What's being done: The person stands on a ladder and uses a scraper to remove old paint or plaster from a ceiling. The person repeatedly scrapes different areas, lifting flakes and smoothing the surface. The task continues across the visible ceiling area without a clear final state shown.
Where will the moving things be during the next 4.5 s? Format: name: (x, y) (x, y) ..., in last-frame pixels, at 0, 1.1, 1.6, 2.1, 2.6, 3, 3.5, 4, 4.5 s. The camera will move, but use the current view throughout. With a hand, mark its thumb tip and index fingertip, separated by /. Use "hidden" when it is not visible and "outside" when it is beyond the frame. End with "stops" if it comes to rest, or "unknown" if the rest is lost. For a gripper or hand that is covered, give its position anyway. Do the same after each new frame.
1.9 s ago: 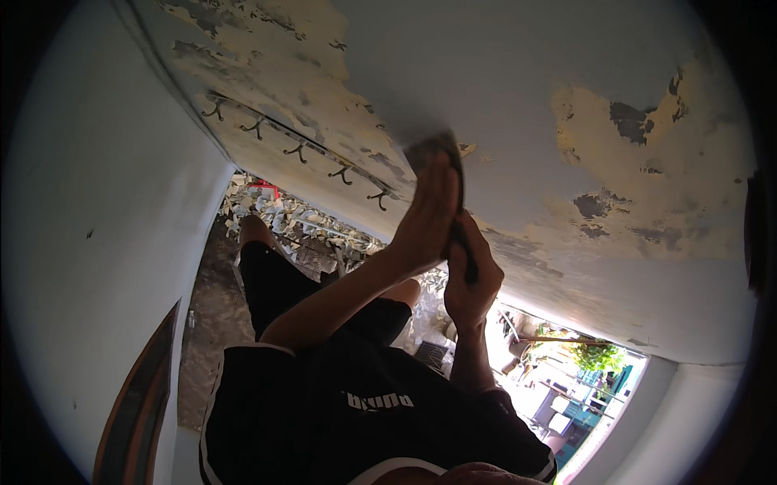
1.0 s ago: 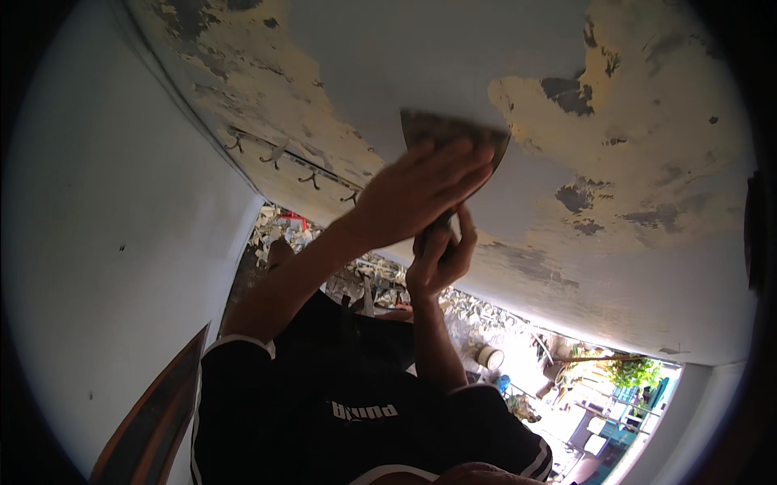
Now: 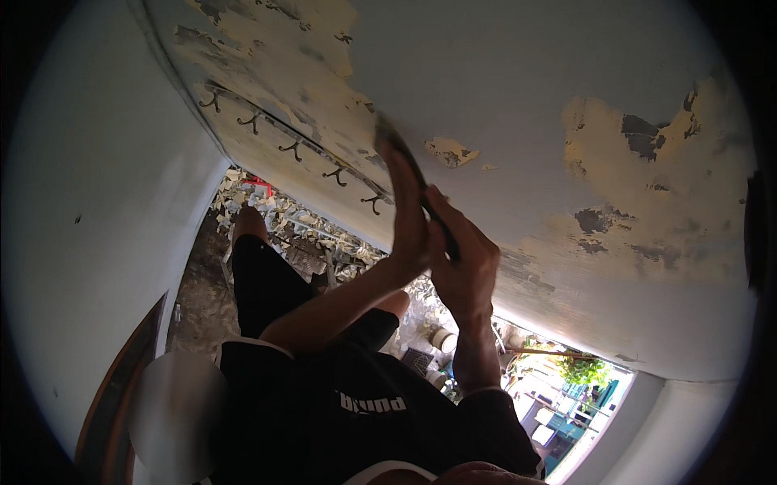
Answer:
metal scraper with black and red handle: (419, 182) (428, 172) (417, 185) (421, 188) (422, 165) (408, 182) (420, 179) (458, 158) (385, 169)
left hand: (454, 206)/(393, 149) (437, 146)/(427, 172) (440, 160)/(415, 178) (448, 164)/(424, 178) (446, 150)/(418, 175) (433, 158)/(405, 167) (451, 155)/(420, 171) (487, 140)/(443, 157) (402, 145)/(385, 169)
right hand: (439, 228)/(434, 192) (391, 192)/(384, 176) (372, 200)/(380, 185) (385, 197)/(389, 185) (371, 182)/(372, 168) (365, 195)/(371, 180) (381, 196)/(384, 181) (401, 177)/(404, 162) (357, 187)/(364, 177)

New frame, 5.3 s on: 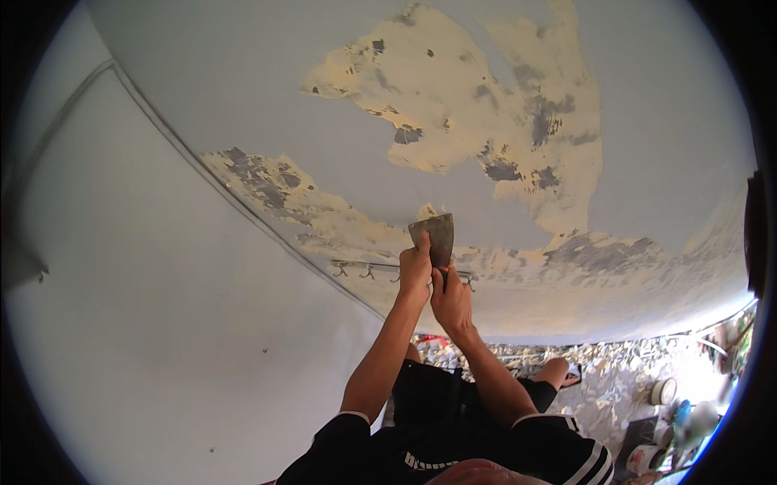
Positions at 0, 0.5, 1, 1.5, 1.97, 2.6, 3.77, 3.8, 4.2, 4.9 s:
metal scraper with black and red handle: (438, 249) (505, 182) (530, 128) outside (534, 139) (545, 56) (506, 140) (503, 137) (395, 5) (423, 61)
left hand: (422, 229)/(435, 253) (472, 158)/(495, 169) (550, 168)/(555, 123) outside (533, 169)/(549, 127) (596, 82)/(585, 31) (541, 165)/(540, 118) (545, 167)/(542, 119) (461, 4)/outside (487, 72)/(454, 21)
right hand: (433, 272)/(446, 260) (526, 251)/(534, 200) (542, 195)/(555, 155) outside (529, 197)/(548, 162) (566, 119)/(571, 81) (512, 201)/(526, 167) (514, 202)/(529, 168) (420, 51)/(425, 16) (447, 116)/(458, 76)

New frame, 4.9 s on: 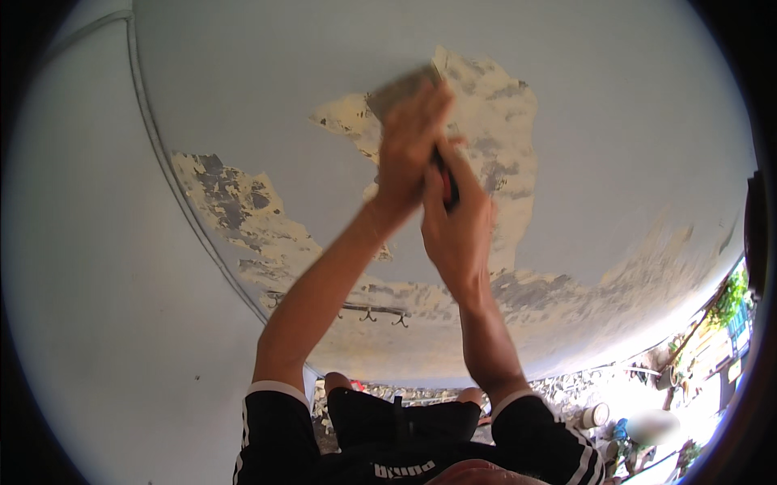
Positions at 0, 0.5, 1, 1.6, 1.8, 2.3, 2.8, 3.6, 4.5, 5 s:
metal scraper with black and red handle: (421, 124) (438, 139) (409, 124) (403, 79) (365, 13) (402, 173) (309, 56) (360, 142) (448, 152) (459, 91)
left hand: (461, 140)/(452, 99) (474, 152)/(470, 117) (445, 142)/(440, 103) (445, 92)/(441, 56) outside (433, 184)/(428, 146) (352, 58)/(335, 27) (399, 149)/(378, 110) (473, 178)/(476, 135) (480, 106)/(492, 71)
right hand: (435, 168)/(445, 140) (445, 186)/(457, 161) (419, 172)/(429, 144) (416, 127)/(424, 101) (367, 36)/(370, 18) (412, 223)/(418, 196) (320, 91)/(325, 71) (378, 192)/(383, 161) (442, 205)/(455, 182) (454, 133)/(470, 111)

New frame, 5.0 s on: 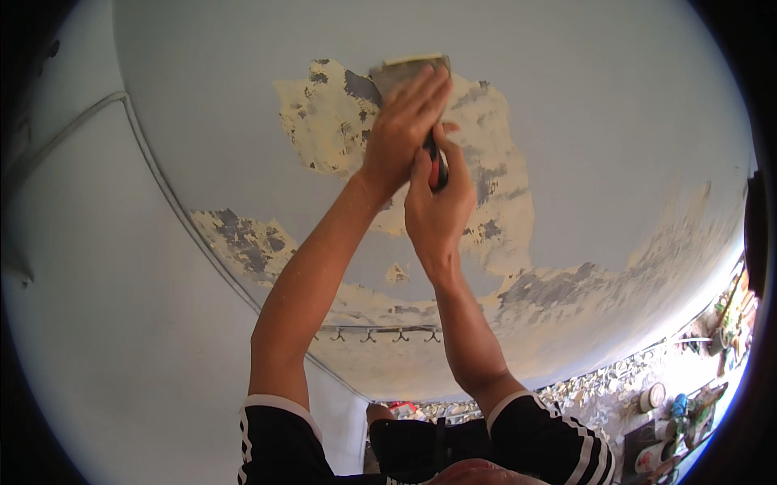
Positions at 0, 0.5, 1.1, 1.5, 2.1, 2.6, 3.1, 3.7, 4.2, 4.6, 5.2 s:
metal scraper with black and red handle: (422, 109) (423, 142) (403, 110) (405, 123) (397, 142) (365, 122) (324, 87) (230, 77) (364, 105) (337, 111) (290, 121)
left hand: (449, 117)/(449, 80) (451, 155)/(446, 107) (436, 119)/(427, 78) (430, 125)/(427, 87) (420, 148)/(420, 107) (394, 125)/(382, 85) (357, 82)/(334, 50) (250, 84)/(211, 69) (411, 109)/(348, 69) (370, 110)/(307, 82) (334, 103)/(269, 102)
right hand: (425, 151)/(437, 126) (431, 190)/(439, 162) (407, 157)/(417, 131) (409, 164)/(417, 137) (403, 191)/(412, 162) (378, 163)/(382, 134) (337, 126)/(342, 101) (238, 99)/(245, 88) (392, 117)/(375, 94) (355, 116)/(338, 101) (311, 118)/(299, 106)

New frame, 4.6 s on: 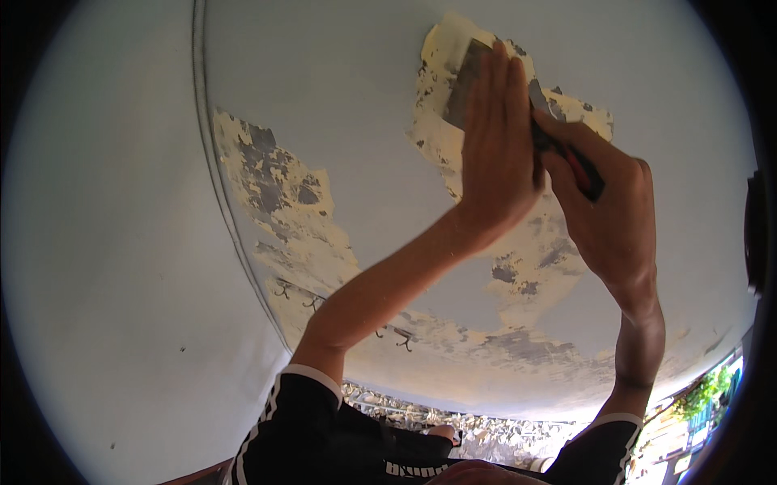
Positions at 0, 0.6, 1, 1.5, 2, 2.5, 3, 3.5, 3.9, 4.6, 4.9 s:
metal scraper with black and red handle: (512, 112) (444, 78) (463, 120) (466, 143) (461, 138) (440, 138) (444, 179) (506, 154) (497, 191) (489, 187) (488, 172)
left hand: (527, 127)/(501, 55) (494, 91)/(432, 39) (493, 136)/(446, 71) (516, 119)/(491, 120) (506, 106)/(473, 123) (496, 108)/(454, 114) (480, 137)/(456, 166) (556, 122)/(535, 147) (540, 166)/(525, 175) (527, 172)/(511, 173) (539, 150)/(517, 155)
right hand: (545, 144)/(533, 109) (490, 101)/(473, 72) (508, 143)/(481, 110) (516, 162)/(491, 134) (520, 151)/(492, 126) (476, 142)/(440, 107) (499, 187)/(467, 162) (684, 159)/(630, 189) (603, 182)/(601, 224) (593, 155)/(592, 202) (596, 157)/(587, 198)

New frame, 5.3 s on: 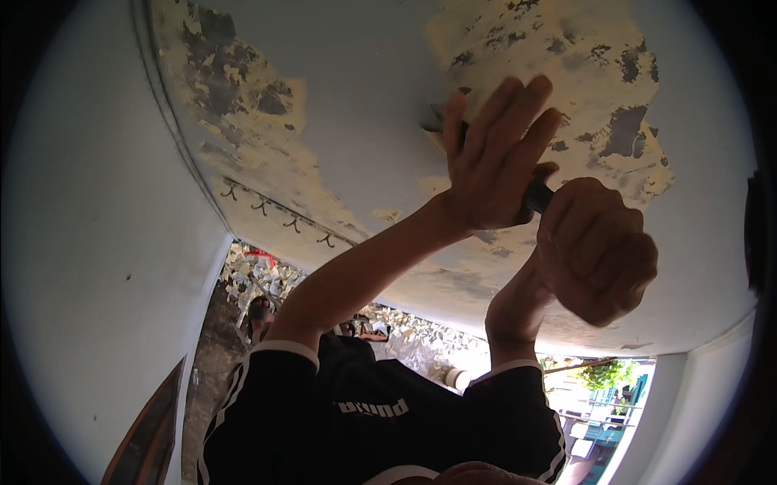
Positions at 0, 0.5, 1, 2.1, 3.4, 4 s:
metal scraper with black and red handle: (504, 170) (517, 160) (516, 180) (552, 148) (484, 145) (423, 170)
left hand: (561, 159)/(550, 98) (551, 153)/(533, 78) (460, 251)/(456, 196) (459, 207)/(471, 139) (461, 205)/(451, 132) (413, 208)/(418, 146)
right hand: (633, 264)/(600, 283) (667, 252)/(622, 261) (612, 246)/(556, 244) (608, 297)/(556, 270) (561, 266)/(514, 244) (418, 242)/(453, 201)

